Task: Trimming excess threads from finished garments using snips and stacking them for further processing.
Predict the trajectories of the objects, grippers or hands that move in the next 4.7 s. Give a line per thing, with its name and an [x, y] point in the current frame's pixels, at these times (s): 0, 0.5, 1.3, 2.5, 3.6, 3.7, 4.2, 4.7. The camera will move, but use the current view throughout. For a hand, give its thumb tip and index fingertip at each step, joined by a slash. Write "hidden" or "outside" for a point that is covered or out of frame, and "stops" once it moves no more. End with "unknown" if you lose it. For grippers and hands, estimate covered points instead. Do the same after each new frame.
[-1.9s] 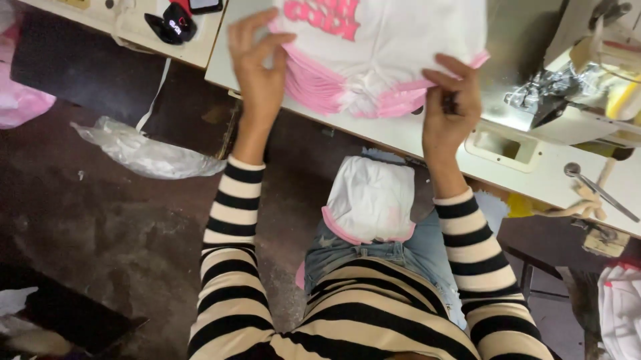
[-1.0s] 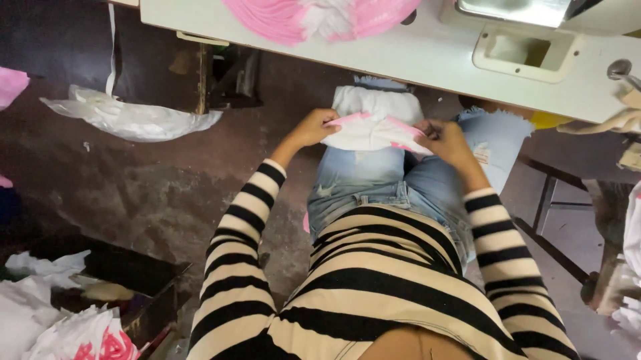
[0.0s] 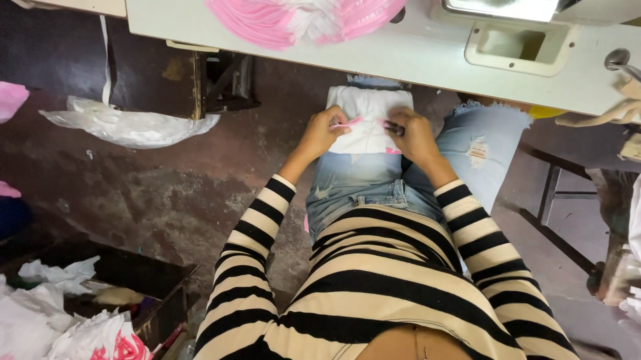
black thread snips: [395, 128] [471, 123] [587, 78] [607, 64] [598, 57] [601, 54] [565, 61] [565, 44]
white shorts with pink trim: [369, 121] [402, 114] [534, 47] [510, 45] [558, 25] [547, 31] [554, 2] outside
left hand: [351, 131]/[347, 124] [377, 111]/[375, 102] outside outside outside outside [400, 27]/outside [460, 26]/[506, 7]
right hand: [387, 129]/[387, 122] [432, 128]/[437, 119] [541, 64]/[551, 53] [572, 34]/[573, 34] [566, 28]/[558, 30] [569, 26]/[558, 29] [541, 42]/[536, 49] [532, 16]/[524, 34]

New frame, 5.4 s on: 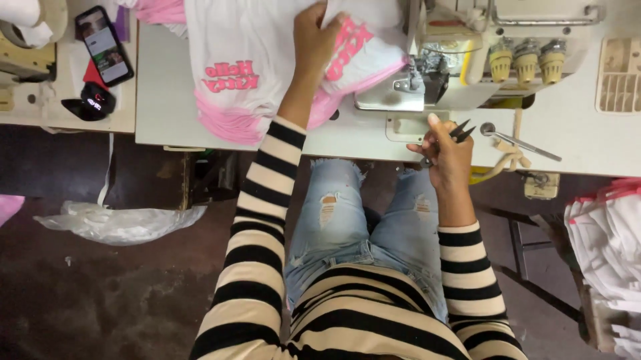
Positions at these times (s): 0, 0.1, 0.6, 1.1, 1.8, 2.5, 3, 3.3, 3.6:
black thread snips: [456, 135] [453, 129] [425, 130] [437, 146] [406, 137] [432, 163] [372, 122] [317, 135] [307, 129]
white shorts with pink trim: [361, 45] [369, 34] [364, 103] [377, 106] [365, 119] [350, 180] [230, 66] [261, 63] [262, 70]
left hand: [348, 18]/[330, 31] [345, 30]/[340, 36] [383, 94]/[403, 71] [403, 96]/[404, 67] [375, 101]/[368, 61] [334, 164]/[335, 156] [102, 89]/[111, 89] [203, 86]/[208, 53] [279, 22]/outside
right hand: [431, 115]/[432, 141] [433, 111]/[426, 132] [395, 121]/[399, 127] [421, 128]/[428, 131] [389, 141]/[397, 130] [399, 168]/[405, 157] [331, 94]/[319, 93] [315, 128]/[293, 110] [323, 134]/[295, 104]

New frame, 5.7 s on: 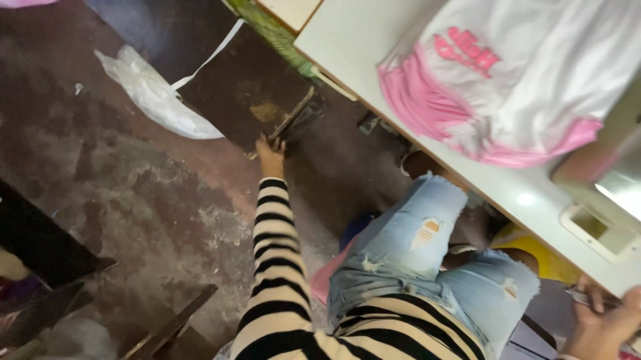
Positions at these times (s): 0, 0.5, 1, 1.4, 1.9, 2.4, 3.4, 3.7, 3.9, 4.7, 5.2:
black thread snips: [583, 297] [569, 294] [578, 294] [570, 290] [575, 299] [576, 308] [562, 305] [564, 306] [571, 298] [489, 281] [488, 273]
white shorts with pink trim: [521, 70] [527, 63] [298, 139] [179, 86] [230, 93] stops
stack of printed white and pink shorts: [511, 85] [514, 78] [303, 161] [193, 102] [234, 102] stops
stack of inside-out white and pink shorts: hidden hidden hidden hidden hidden hidden outside outside outside [430, 259] [433, 240]
dark wooden bench: [205, 60] [164, 19] stops
left hand: [265, 132]/[270, 128] [445, 52]/[404, 32] [250, 168]/[257, 158] [171, 126]/[167, 132] [210, 120]/[193, 114] outside outside outside unknown
right hand: [630, 285]/[621, 286] [628, 281]/[600, 294] [628, 283]/[605, 295] [613, 281]/[600, 291] [610, 281]/[601, 297] [632, 292]/[614, 277] [619, 296]/[592, 294] [613, 296]/[587, 292] [623, 290]/[598, 287] [507, 265]/[470, 253] [469, 268]/[473, 258]

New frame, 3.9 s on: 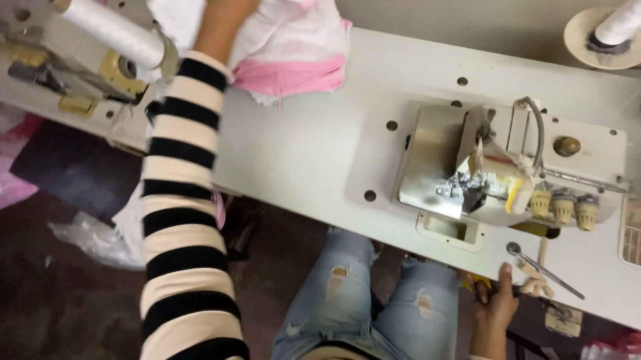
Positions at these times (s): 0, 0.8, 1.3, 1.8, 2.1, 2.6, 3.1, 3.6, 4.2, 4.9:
black thread snips: [483, 290] [410, 301] [414, 294] [436, 326] [412, 352] [405, 284] [393, 327] [385, 275] [477, 283] [488, 259]
stack of inside-out white and pink shorts: [275, 77] [340, 292] [344, 278] [362, 283] [365, 295] stops
white shorts with pink trim: hidden hidden [344, 275] [363, 280] [362, 284] [362, 273] [361, 280] [362, 266] [398, 250] [415, 241]
right hand: [509, 265]/[498, 271] [411, 279]/[390, 281] [395, 296]/[400, 286] [421, 325]/[424, 324] [402, 342]/[391, 330] [396, 288]/[392, 285] [381, 335]/[375, 322] [375, 278]/[377, 271] [432, 278]/[432, 271] [456, 245]/[469, 239]

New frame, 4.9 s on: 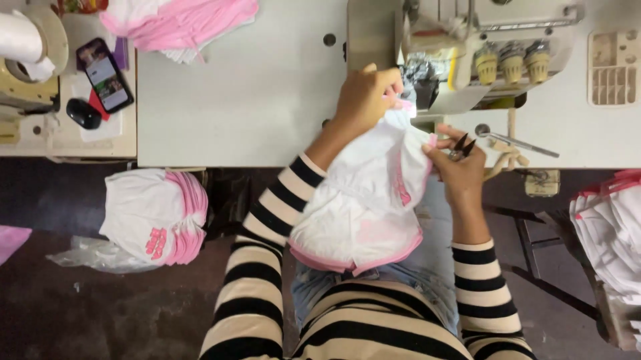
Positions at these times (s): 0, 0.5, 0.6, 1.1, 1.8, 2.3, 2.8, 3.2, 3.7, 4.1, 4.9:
black thread snips: [461, 149] [458, 142] [457, 145] [456, 134] [452, 129] [457, 124] [442, 135] [434, 120] [452, 138] [418, 131] [379, 100]
white shorts with pink trim: [386, 155] [378, 135] [379, 134] [375, 124] [379, 125] [377, 124] [375, 64] [357, 54] [351, 57] [354, 110] [362, 93]
left hand: [400, 106]/[395, 98] [409, 115]/[409, 90] [398, 107]/[401, 84] [384, 54]/[404, 49] [370, 86]/[369, 95] [344, 141]/[322, 109] [372, 131]/[395, 118] [347, 115]/[377, 88] [332, 65]/[335, 55] [352, 115]/[366, 115] [386, 65]/[392, 33]
right hand: [427, 146]/[439, 135] [430, 130]/[434, 131] [429, 132]/[433, 132] [428, 124]/[431, 124] [425, 119]/[426, 119] [430, 114]/[429, 117] [413, 124]/[409, 127] [409, 105]/[414, 126] [433, 123]/[431, 143] [390, 126]/[393, 131] [381, 102]/[380, 97]

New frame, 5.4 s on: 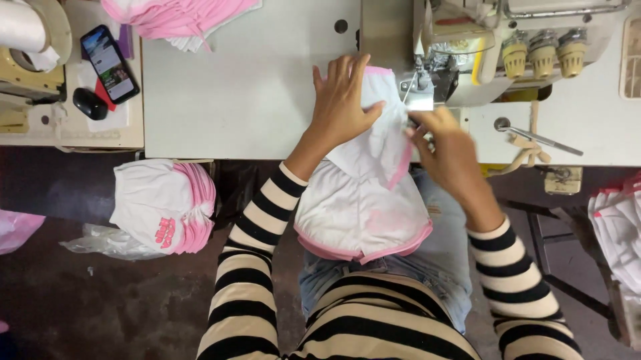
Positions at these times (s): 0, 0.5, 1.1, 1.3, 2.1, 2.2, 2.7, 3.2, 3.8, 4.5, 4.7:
black thread snips: [423, 132] [419, 152] [357, 120] [348, 146] [415, 206] [407, 190] [381, 245] [393, 182] [402, 177] [473, 137] [481, 136]
white shorts with pink trim: [373, 128] [383, 159] [241, 93] [266, 115] stops
white shorts with pink trim: [363, 216] [363, 216] [363, 216] [363, 216] [359, 198] [361, 202] [359, 199] [362, 190] [364, 184] [396, 142] [388, 139]
left hand: [380, 101]/[368, 61] [376, 144]/[382, 137] [190, 132]/[192, 130] [244, 145]/[251, 141] [330, 215]/[330, 219] [333, 191]/[335, 193] [345, 246]/[341, 239] [351, 182]/[344, 178] [352, 177]/[346, 172] [415, 98]/[413, 94] [422, 108]/[426, 91]
right hand: [407, 134]/[407, 119] [407, 149]/[402, 129] [332, 109]/[319, 106] [338, 149]/[346, 149] [408, 217]/[393, 220] [403, 201]/[392, 205] [377, 252]/[371, 241] [381, 187]/[381, 180] [382, 186]/[385, 178] [439, 134]/[447, 121] [446, 124]/[451, 126]

